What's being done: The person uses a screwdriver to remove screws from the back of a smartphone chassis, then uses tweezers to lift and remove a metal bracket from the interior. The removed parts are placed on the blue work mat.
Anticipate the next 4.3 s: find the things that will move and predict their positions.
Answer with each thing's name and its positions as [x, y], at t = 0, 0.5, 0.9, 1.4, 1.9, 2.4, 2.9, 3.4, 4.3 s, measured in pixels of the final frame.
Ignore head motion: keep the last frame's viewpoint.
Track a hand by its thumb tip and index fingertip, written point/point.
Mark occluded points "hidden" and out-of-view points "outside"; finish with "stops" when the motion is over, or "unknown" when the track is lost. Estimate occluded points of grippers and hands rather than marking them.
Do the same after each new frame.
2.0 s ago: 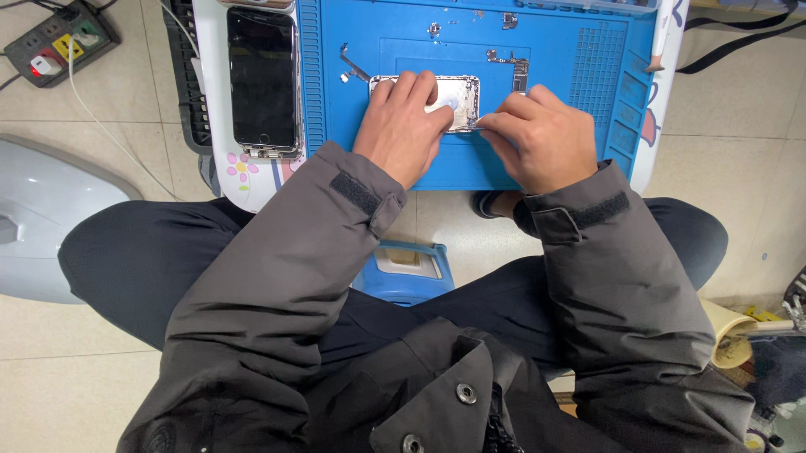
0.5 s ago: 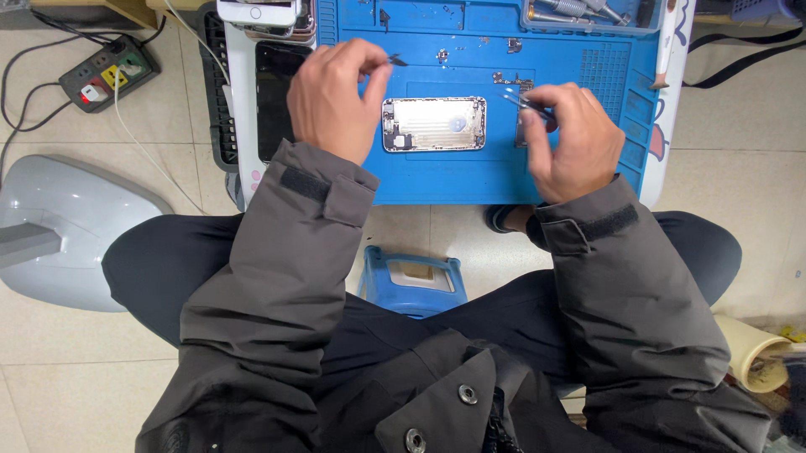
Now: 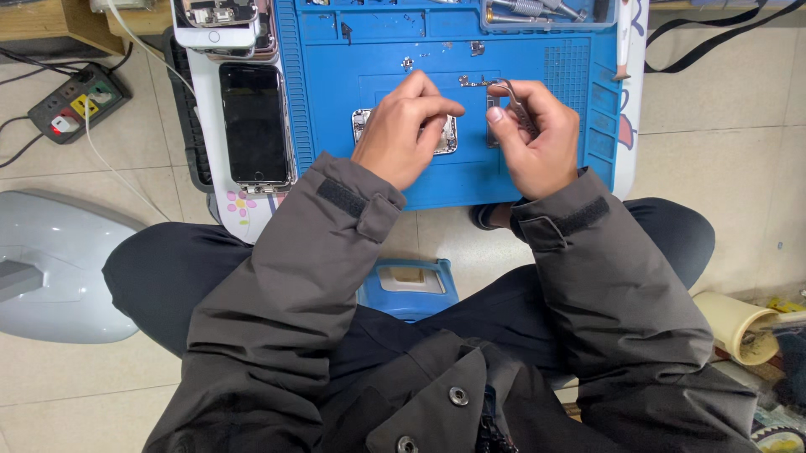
curved metal tweezers: [519, 108] [521, 107] [518, 108] [508, 109] [490, 114] [473, 111] [466, 117] [467, 120] [456, 143]
left hand: [443, 112]/[464, 107] [449, 127]/[460, 113] [447, 131]/[461, 117] [446, 134]/[457, 111] [438, 131]/[454, 105] [446, 132]/[450, 105] [425, 128]/[432, 125] [419, 149]/[417, 158] [422, 148]/[423, 152]
right hand: [494, 109]/[493, 89] [498, 107]/[498, 88] [496, 109]/[496, 89] [489, 111]/[489, 98] [463, 128]/[473, 123] [461, 130]/[460, 127] [458, 131]/[459, 130] [459, 130]/[460, 130] [460, 142]/[457, 141]

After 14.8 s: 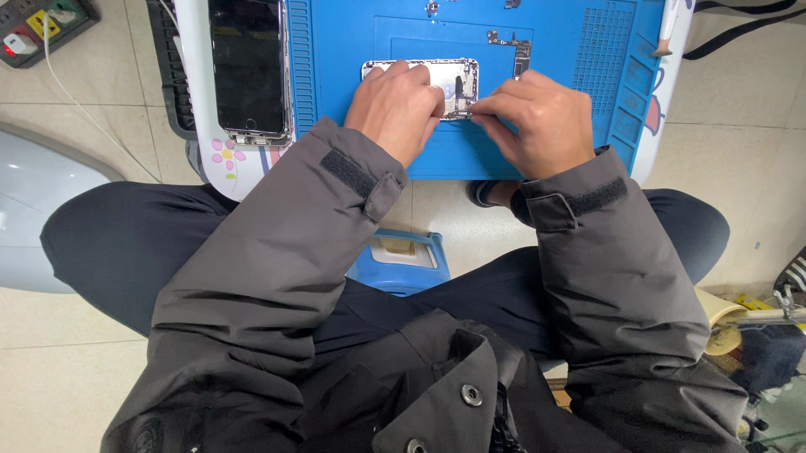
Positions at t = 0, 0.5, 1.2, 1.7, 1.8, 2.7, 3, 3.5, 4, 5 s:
curved metal tweezers: [471, 112] [476, 110] [481, 106] [478, 110] [478, 110] [483, 99] [481, 102] stops
left hand: [435, 112]/[433, 116] [433, 113]/[434, 112] [437, 101]/[425, 111] [437, 104]/[424, 103] [433, 112]/[423, 105] [419, 90]/[445, 85] [444, 94]/[453, 89] [435, 100]/[440, 104] [443, 98]/[444, 105] [449, 103]/[453, 98]
right hand: [472, 110]/[474, 108] [474, 110]/[475, 106] [481, 104]/[480, 101] [477, 109]/[477, 107] [476, 107]/[476, 107] [487, 96]/[484, 95] [486, 97]/[480, 101] stops

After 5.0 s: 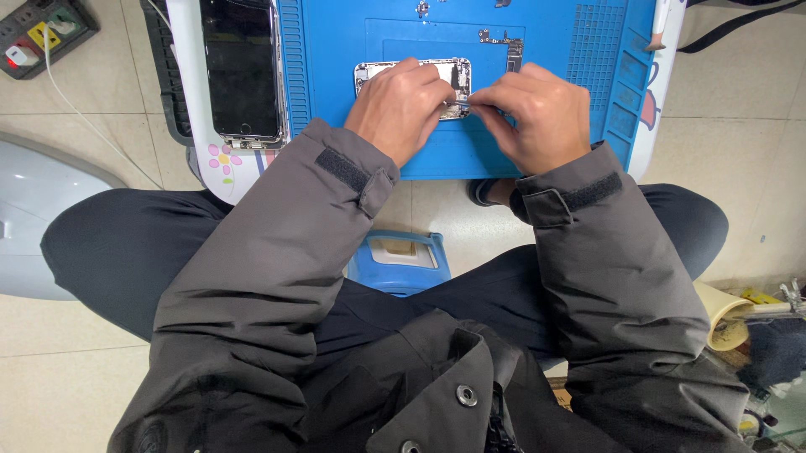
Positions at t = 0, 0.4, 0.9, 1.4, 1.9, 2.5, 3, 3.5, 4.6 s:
curved metal tweezers: [470, 103] [469, 104] [470, 103] [502, 83] [511, 77] [517, 80] [516, 80] [515, 78] [501, 91]
black flex cable with metal bracket: [455, 84] [453, 85] [446, 84] [462, 95] [471, 77] [474, 76] [473, 74] [470, 80] [467, 92]
left hand: [442, 102]/[445, 98] [445, 113]/[445, 100] [446, 104]/[441, 103] [458, 98]/[457, 96] [465, 93]/[468, 88] [466, 93]/[469, 88] [465, 91]/[463, 91] [463, 94]/[461, 92] [454, 95]/[457, 99]

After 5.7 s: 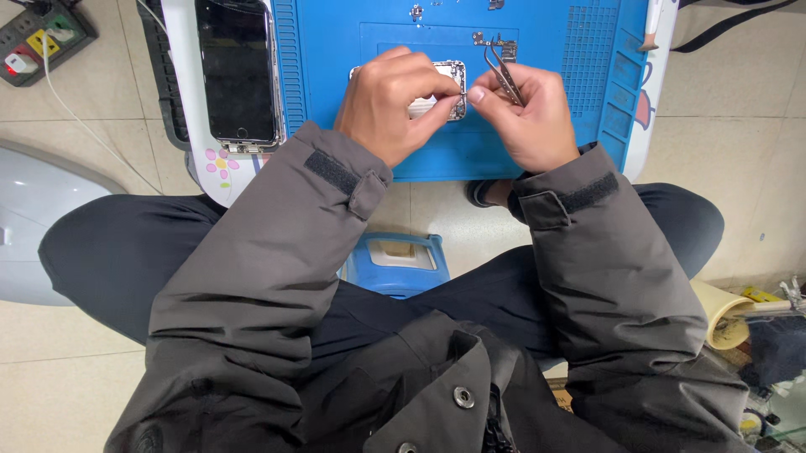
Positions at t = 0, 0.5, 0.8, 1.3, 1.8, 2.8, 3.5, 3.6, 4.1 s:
curved metal tweezers: [505, 78] [507, 78] [505, 79] [507, 77] [503, 89] [461, 103] [455, 113] [453, 113] [443, 113]
black flex cable with metal bracket: [462, 88] [464, 91] [465, 84] [465, 81] [463, 88] [449, 89] stops
left hand: [454, 92]/[457, 98] [459, 95]/[459, 100] [460, 97]/[461, 103] [455, 95]/[454, 105] [457, 89]/[452, 97] [439, 103]/[441, 95] [426, 116]/[422, 110] stops
right hand: [471, 89]/[476, 102] [468, 90]/[474, 101] [470, 95]/[475, 103] [476, 95]/[476, 107] [470, 95]/[474, 100] [455, 102]/[460, 97] [460, 116]/[455, 107] [462, 117]/[455, 109] [452, 115]/[448, 106]

